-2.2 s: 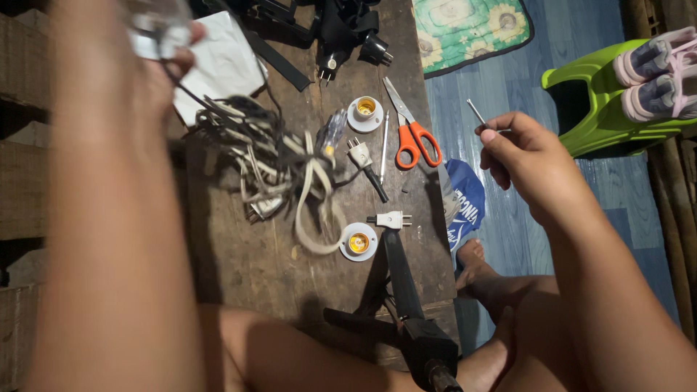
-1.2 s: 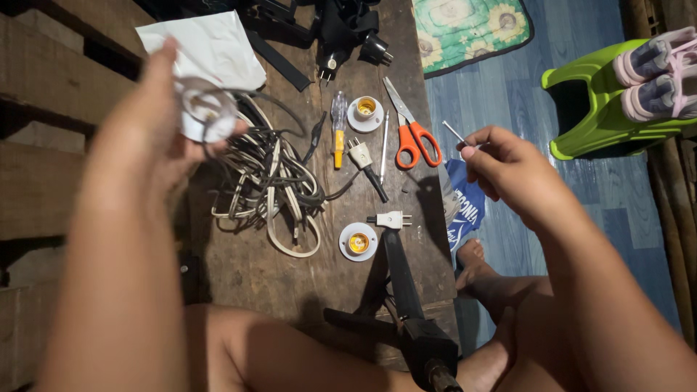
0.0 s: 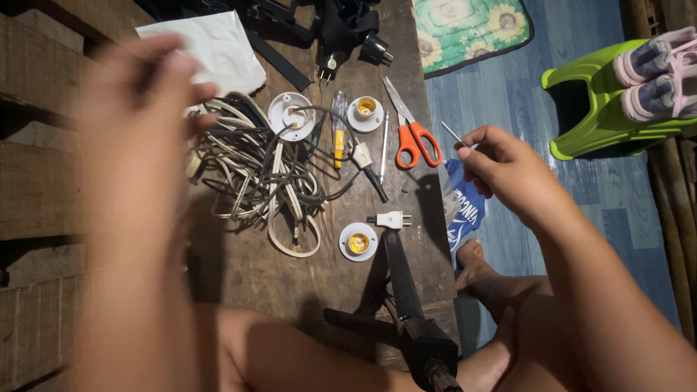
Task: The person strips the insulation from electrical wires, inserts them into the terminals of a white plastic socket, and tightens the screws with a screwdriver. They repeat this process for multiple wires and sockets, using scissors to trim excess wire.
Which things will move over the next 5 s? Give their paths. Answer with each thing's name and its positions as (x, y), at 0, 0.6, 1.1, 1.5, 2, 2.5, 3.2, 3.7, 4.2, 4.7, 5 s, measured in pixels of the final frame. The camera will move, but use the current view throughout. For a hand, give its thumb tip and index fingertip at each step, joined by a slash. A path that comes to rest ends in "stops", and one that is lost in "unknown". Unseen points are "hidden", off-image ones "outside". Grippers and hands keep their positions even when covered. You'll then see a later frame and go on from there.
black-handled screwdriver: (467, 148) (400, 175) (446, 170) (459, 146) (443, 159) (441, 161) (434, 163) (414, 178) (403, 170) (390, 169) (392, 171)
white round lamp socket: (365, 113) (365, 113) (365, 113) (373, 113) (365, 130) (391, 147) (389, 149) (370, 178) (352, 171) (338, 177) (338, 174)
left hand: (181, 70)/(181, 54) (80, 167)/(88, 132) (314, 185)/(321, 161) (377, 120)/(368, 89) (337, 112)/(370, 116) (382, 118)/(398, 128) (385, 124)/(396, 132) (354, 139)/(378, 167) (343, 131)/(359, 163) (336, 140)/(341, 167) (336, 135)/(341, 164)
right hand: (460, 154)/(459, 152) (397, 169)/(387, 169) (448, 165)/(435, 162) (458, 155)/(450, 142) (445, 170)/(440, 163) (441, 173)/(437, 164) (436, 173)/(433, 165) (423, 189)/(423, 171) (414, 180)/(418, 164) (400, 182)/(398, 163) (398, 181)/(402, 167)

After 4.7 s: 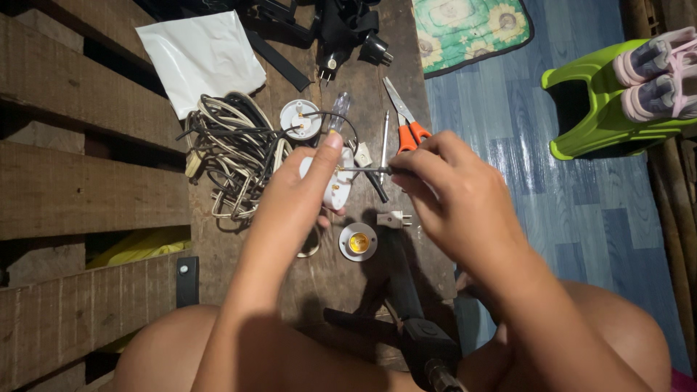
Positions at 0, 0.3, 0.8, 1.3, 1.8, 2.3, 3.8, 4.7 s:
black-handled screwdriver: (388, 170) (390, 172) (397, 174) (397, 179) (391, 185) (388, 182) (385, 188) (401, 183)
left hand: (334, 141)/(340, 167) (334, 136)/(340, 164) (339, 136)/(344, 160) (334, 133)/(340, 154) (337, 134)/(339, 153) (334, 134)/(332, 149) (334, 137)/(340, 159) (333, 135)/(343, 156)
right hand: (398, 183)/(396, 163) (396, 182)/(400, 168) (397, 187)/(408, 168) (396, 191)/(397, 172) (391, 197)/(392, 180) (392, 194)/(386, 176) (388, 199)/(392, 180) (402, 194)/(410, 174)

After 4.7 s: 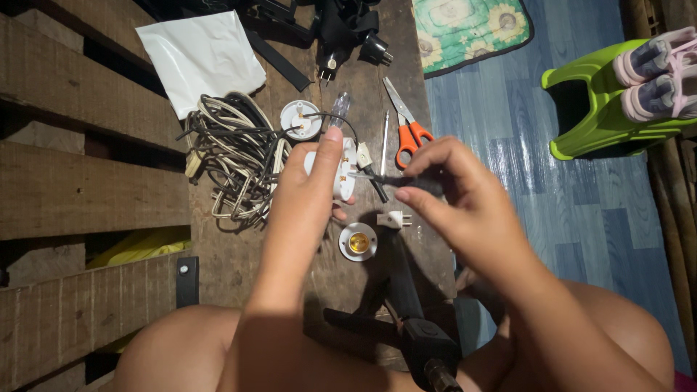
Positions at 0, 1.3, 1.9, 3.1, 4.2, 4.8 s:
black-handled screwdriver: (401, 182) (393, 171) (398, 187) (400, 187) (406, 169) (405, 171)
left hand: (333, 133)/(342, 155) (324, 130)/(336, 146) (352, 137)/(345, 146) (350, 139)/(342, 148) stops
right hand: (402, 192)/(409, 173) (426, 176)/(428, 172) (396, 197)/(409, 185) (403, 200)/(414, 181) (412, 180)/(417, 167) (410, 182)/(415, 166)

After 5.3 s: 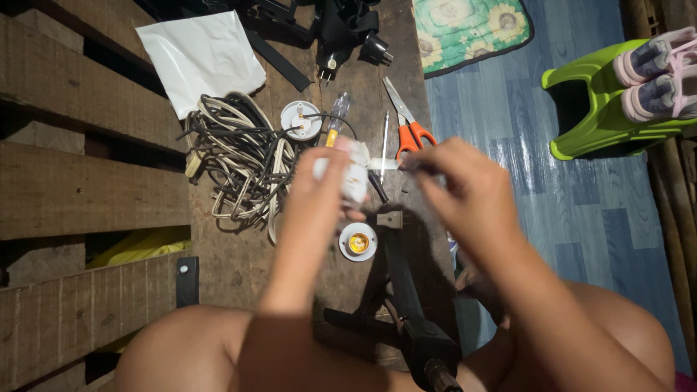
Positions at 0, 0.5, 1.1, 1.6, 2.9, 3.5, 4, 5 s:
white round lamp socket: (301, 120) (301, 120) (301, 120) (287, 106) (305, 128) stops
tangled bundle of black and white cords: (244, 161) (244, 161) (244, 161) (233, 152) (243, 163) stops
black-handled screwdriver: (408, 166) (399, 187) (384, 183) stops
white round lamp socket: (350, 174) (376, 195) (342, 202) stops
orange-handled scissors: (411, 131) (411, 131) (409, 128) (416, 141) (389, 194) (392, 196) (385, 198) (382, 197)
short black wire: (345, 121) (345, 121) (352, 130) (346, 119) (354, 134) stops
left hand: (342, 143)/(349, 154) (376, 178)/(379, 179) (346, 189)/(346, 182) (320, 162)/(326, 156) (341, 169)/(338, 165) (346, 174)/(339, 167) (339, 174)/(338, 171) (331, 178)/(335, 180)
right hand: (416, 173)/(413, 160) (398, 188)/(398, 183) (400, 161)/(405, 145) (423, 165)/(429, 145) (389, 241)/(384, 186) (392, 241)/(386, 190) (381, 250)/(379, 188) (381, 256)/(377, 187)

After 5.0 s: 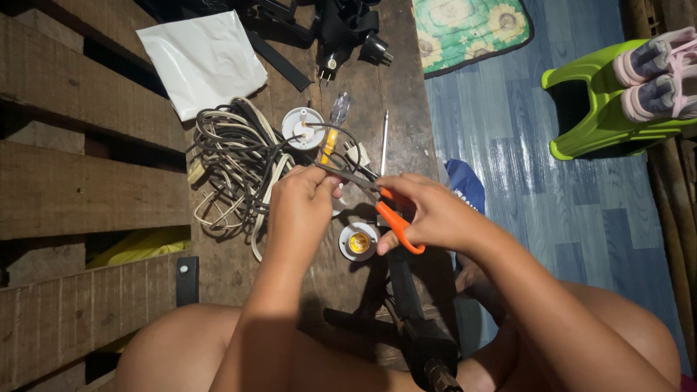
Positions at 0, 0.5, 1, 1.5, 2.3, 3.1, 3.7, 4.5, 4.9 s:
orange-handled scissors: (381, 198) (382, 196) (384, 183) (437, 161) (396, 191) (389, 195) (392, 196) (381, 198) (384, 197)
left hand: (331, 179)/(334, 181) (338, 178)/(339, 183) (343, 170)/(341, 178) (344, 179)/(352, 178) (337, 171)/(338, 171) (343, 177)/(341, 177) (345, 174)/(338, 169) (336, 172)/(341, 174) (338, 173)/(343, 177)
right hand: (381, 257)/(377, 188) (377, 250)/(381, 184) (369, 235)/(391, 163) (407, 178)/(415, 151) (389, 237)/(396, 171) (382, 248)/(386, 185) (385, 242)/(392, 178) (375, 247)/(376, 187) (382, 247)/(379, 185)

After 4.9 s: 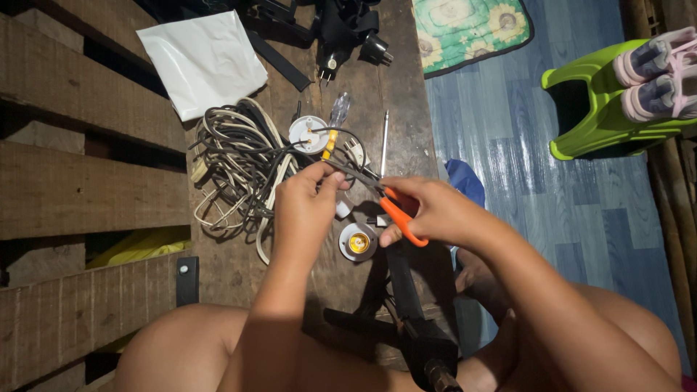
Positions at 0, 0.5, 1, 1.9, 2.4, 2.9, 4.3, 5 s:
orange-handled scissors: (384, 197) (383, 198) (406, 178) (384, 142) (390, 144) stops
short black wire: (362, 145) (362, 145) (362, 145) (362, 144) (362, 145) (360, 135) (361, 136) (358, 129)
left hand: (338, 174)/(343, 177) (338, 174)/(343, 176) (345, 170)/(342, 168) (345, 170)/(341, 163) (349, 177)/(348, 174) (348, 175)/(346, 172) (348, 167)/(345, 162) (353, 175)/(342, 167)
right hand: (382, 248)/(380, 186) (378, 248)/(379, 190) (398, 212)/(410, 159) (382, 154)/(385, 144) (365, 180)/(371, 188) (368, 179)/(370, 173) (361, 156)/(369, 181) (351, 157)/(358, 177)

